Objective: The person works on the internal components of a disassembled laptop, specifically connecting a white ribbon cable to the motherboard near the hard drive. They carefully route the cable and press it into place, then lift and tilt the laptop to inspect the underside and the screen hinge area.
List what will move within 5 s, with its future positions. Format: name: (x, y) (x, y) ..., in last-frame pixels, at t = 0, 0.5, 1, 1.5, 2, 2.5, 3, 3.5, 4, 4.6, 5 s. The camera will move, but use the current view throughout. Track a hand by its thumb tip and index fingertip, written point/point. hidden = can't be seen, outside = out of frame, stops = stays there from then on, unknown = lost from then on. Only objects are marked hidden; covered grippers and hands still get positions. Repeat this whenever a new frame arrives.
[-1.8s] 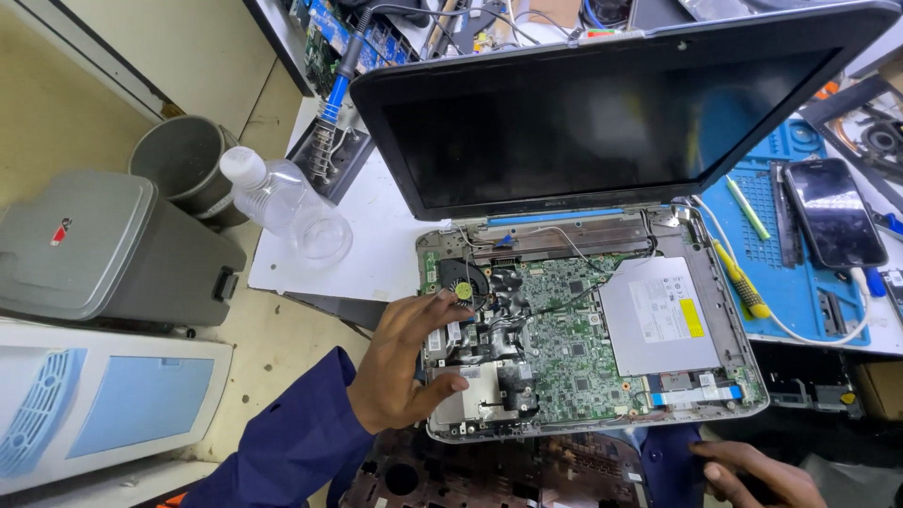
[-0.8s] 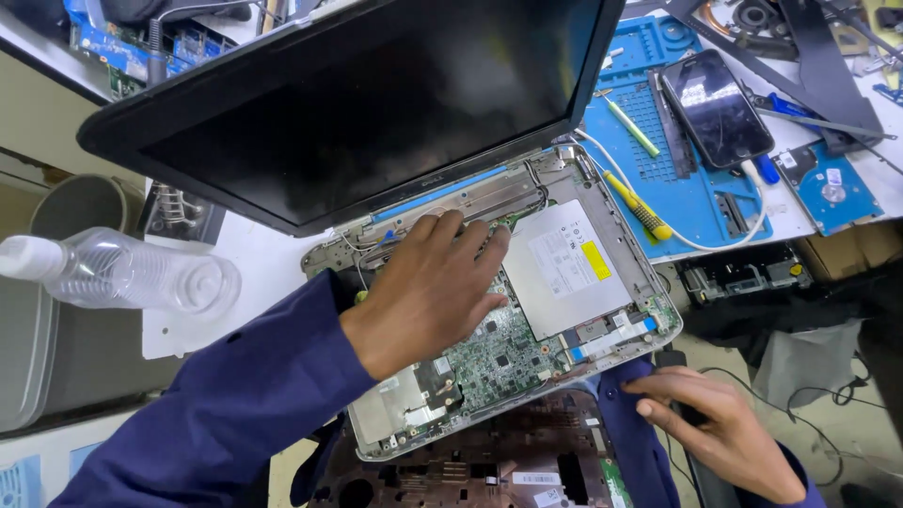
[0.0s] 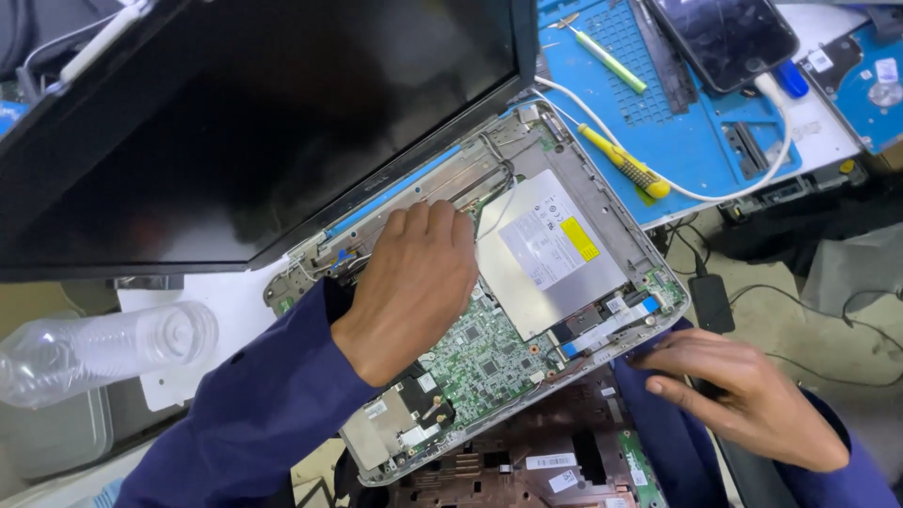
bundle of thin black, white and grey antenna wires: (480, 226) (486, 233) (482, 230) (475, 235) (480, 208) (495, 226) (492, 199) (431, 272) (506, 322) (505, 285) (507, 285)
left hand: (449, 244)/(450, 256) (475, 247)/(456, 258) (428, 255)/(460, 263) (444, 242)/(456, 256) (441, 223)/(461, 232) (439, 236)/(468, 244) (445, 208)/(475, 188) (354, 320)/(362, 319) (498, 386)/(483, 377) (443, 246)/(463, 239) (474, 206)/(490, 216)
right hand: (653, 386)/(636, 368) (655, 385)/(639, 374) (652, 386)/(636, 372) (652, 394)/(640, 372) (652, 394)/(642, 376) (655, 394)/(647, 377) (655, 394)/(645, 376) (648, 392)/(631, 373) (572, 373)/(568, 305) (522, 322)/(490, 290) (531, 318)/(486, 296)

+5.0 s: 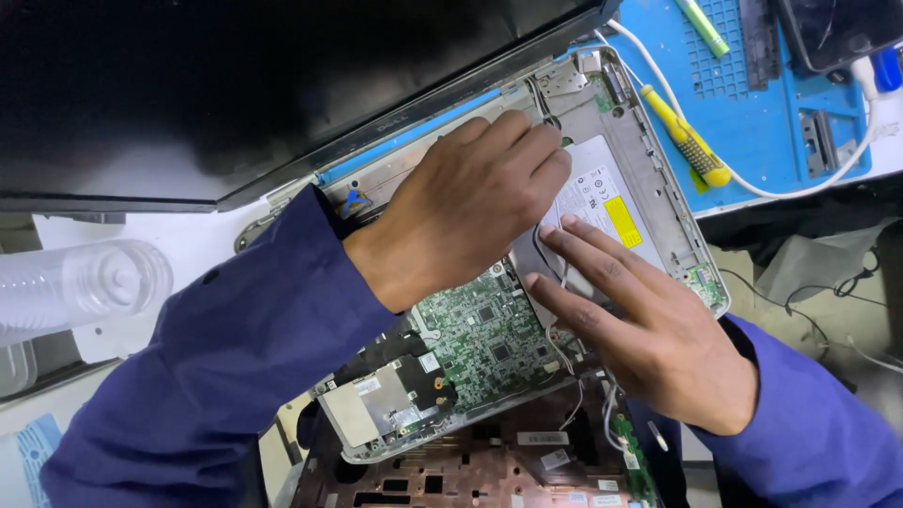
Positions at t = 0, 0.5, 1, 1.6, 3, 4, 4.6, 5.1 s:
bundle of thin black, white and grey antenna wires: (550, 268) (578, 258) (566, 279) (580, 271) (701, 261) (700, 264) (698, 258) (700, 256)
left hand: (521, 169)/(541, 184) (559, 175)/(542, 183) (546, 203)/(560, 162) (552, 223)/(571, 162) (428, 358)/(423, 287) (427, 354)/(424, 287) (426, 354)/(422, 290) (182, 218)/(103, 186)
right hand: (583, 312)/(535, 282) (604, 299)/(552, 276) (593, 324)/(542, 289) (597, 333)/(564, 277) (696, 280)/(665, 219) stops

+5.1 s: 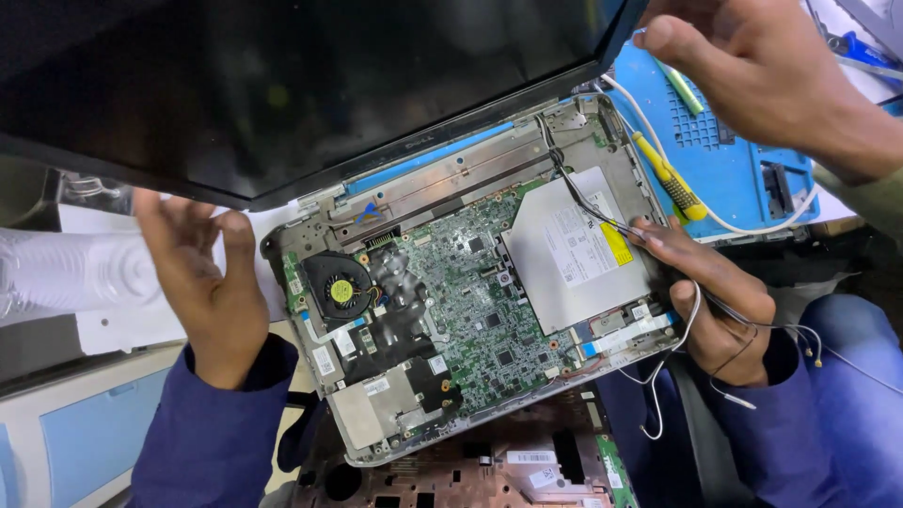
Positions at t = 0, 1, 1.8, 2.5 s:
bundle of thin black, white and grey antenna wires: (683, 272) (734, 230) (661, 266) (661, 266)
left hand: (235, 213)/(172, 179) (238, 209)/(233, 195) (237, 207)/(237, 200) (240, 228)/(225, 205)
right hand: (677, 288)/(653, 242) (693, 262)/(699, 227) (608, 400)/(550, 396) (622, 367)/(565, 383)

